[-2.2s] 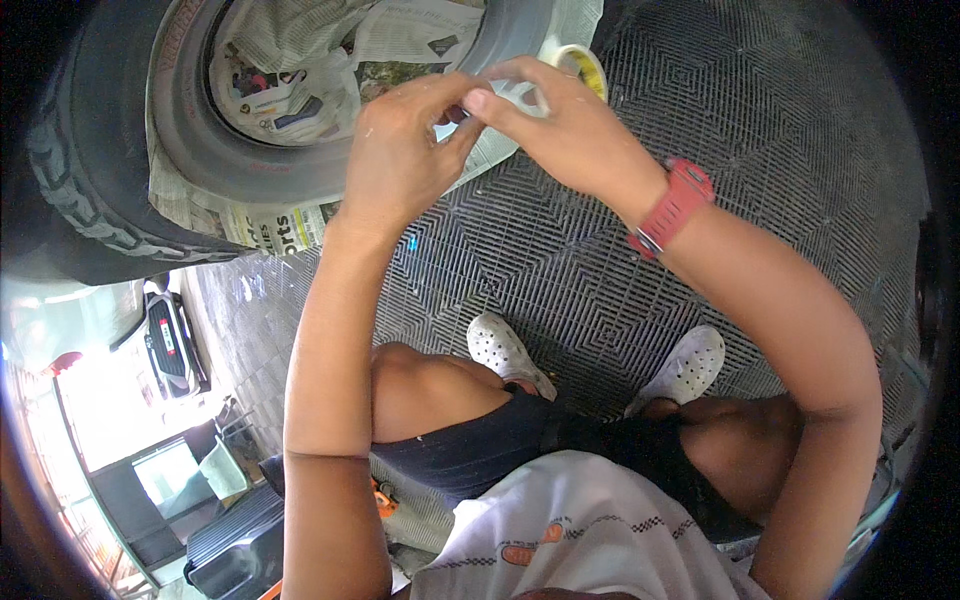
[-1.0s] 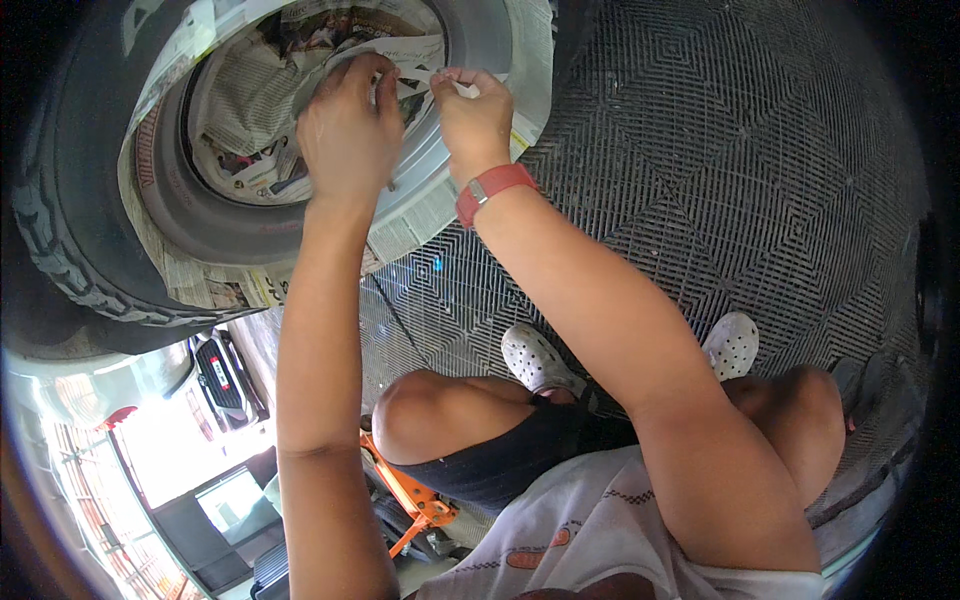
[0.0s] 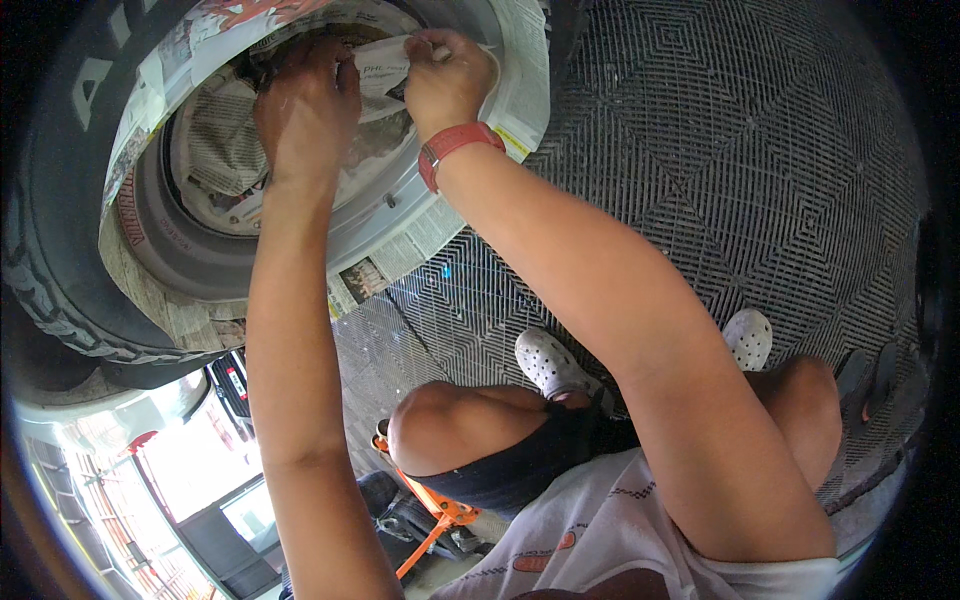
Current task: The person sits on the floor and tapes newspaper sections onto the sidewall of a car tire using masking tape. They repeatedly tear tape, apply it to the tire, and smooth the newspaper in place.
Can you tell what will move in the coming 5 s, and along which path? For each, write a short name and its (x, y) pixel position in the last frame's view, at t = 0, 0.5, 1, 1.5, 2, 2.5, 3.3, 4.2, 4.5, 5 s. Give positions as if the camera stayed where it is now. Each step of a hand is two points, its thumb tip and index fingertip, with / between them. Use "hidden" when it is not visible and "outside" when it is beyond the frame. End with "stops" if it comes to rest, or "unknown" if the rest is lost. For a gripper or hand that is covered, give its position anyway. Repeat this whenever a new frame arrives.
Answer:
masking tape roll: (471, 67) (479, 68) (471, 69) (476, 74) (474, 69) (480, 72) (463, 118) (457, 233) (449, 193) (431, 96)
strip of masking tape: hidden hidden hidden hidden hidden hidden hidden (402, 194) (361, 157) (366, 120)
left hand: (348, 60)/(340, 51) (389, 74)/(399, 39) (392, 96)/(391, 40) (401, 91)/(398, 33) (396, 102)/(388, 46) (372, 109)/(363, 57) (440, 116)/(420, 90) (372, 166)/(361, 171) (349, 163)/(342, 165) (345, 141)/(329, 132)
right hand: (414, 42)/(421, 42) (415, 36)/(418, 35) (420, 46)/(431, 34) (421, 60)/(418, 42) (405, 74)/(406, 34) (399, 93)/(407, 40) (457, 137)/(466, 82) (425, 213)/(430, 219) (408, 191)/(423, 160) (380, 106)/(394, 100)

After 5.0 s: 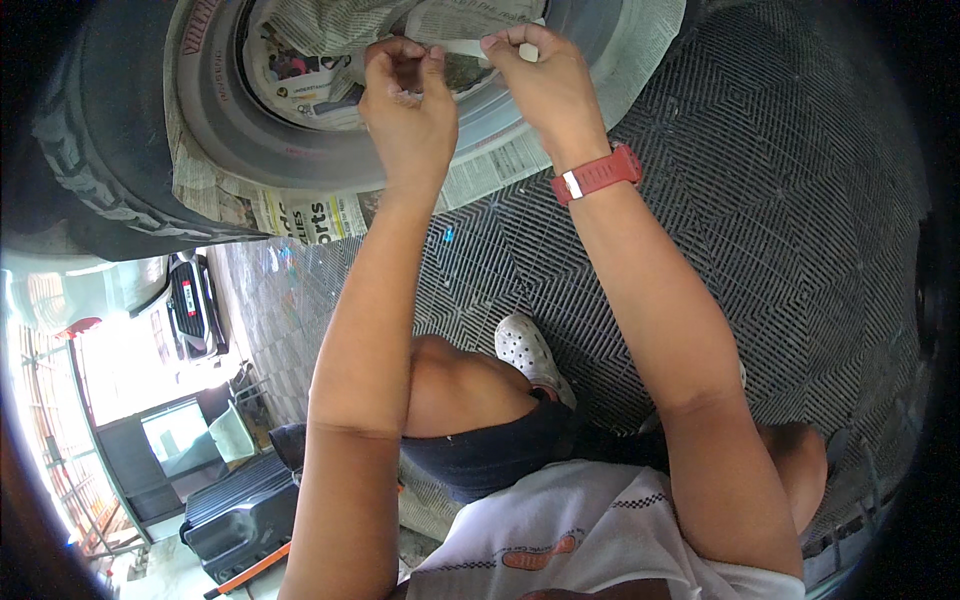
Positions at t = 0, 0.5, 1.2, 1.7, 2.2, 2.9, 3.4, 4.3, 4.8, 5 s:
masking tape roll: (530, 54) outside outside outside outside outside (533, 7) (577, 12) (473, 156) (482, 159)
strip of masking tape: (462, 48) (446, 27) (442, 5) hidden hidden hidden hidden hidden hidden hidden
newspaper sheet: (458, 27) (458, 27) (439, 15) (452, 9) (455, 5) (451, 13) (436, 31) (444, 38) stops
left hand: (436, 57)/(424, 44) (451, 60)/(438, 14) (452, 34)/(418, 2) (446, 22)/outside (444, 27)/outside (456, 38)/(448, 13) (402, 67)/(379, 21) (395, 50)/(383, 8) (462, 132)/(457, 121) (466, 148)/(464, 148)
right hand: (482, 42)/(491, 44) (462, 4)/outside outside outside (465, 22)/outside (483, 19)/outside (468, 44)/outside (481, 24)/outside (466, 166)/(489, 121) (470, 171)/(494, 131)

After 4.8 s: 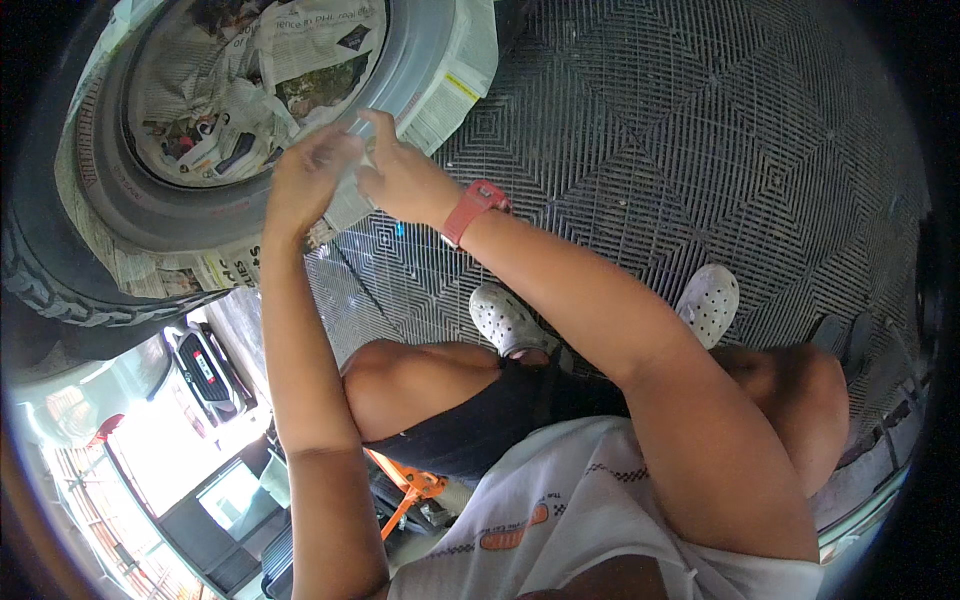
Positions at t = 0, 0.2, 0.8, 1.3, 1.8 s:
masking tape roll: (369, 154) (379, 154) (430, 175) (459, 122) (438, 62)
strip of masking tape: hidden hidden (352, 157) (379, 149) (351, 121)
left hand: (349, 138)/(344, 129) (363, 150)/(364, 150) (346, 162)/(342, 154) (370, 145)/(366, 138) (331, 138)/(319, 127)
right hand: (364, 167)/(375, 116) (369, 170)/(386, 123) (390, 200)/(394, 177) (380, 144)/(403, 140) (378, 122)/(383, 102)

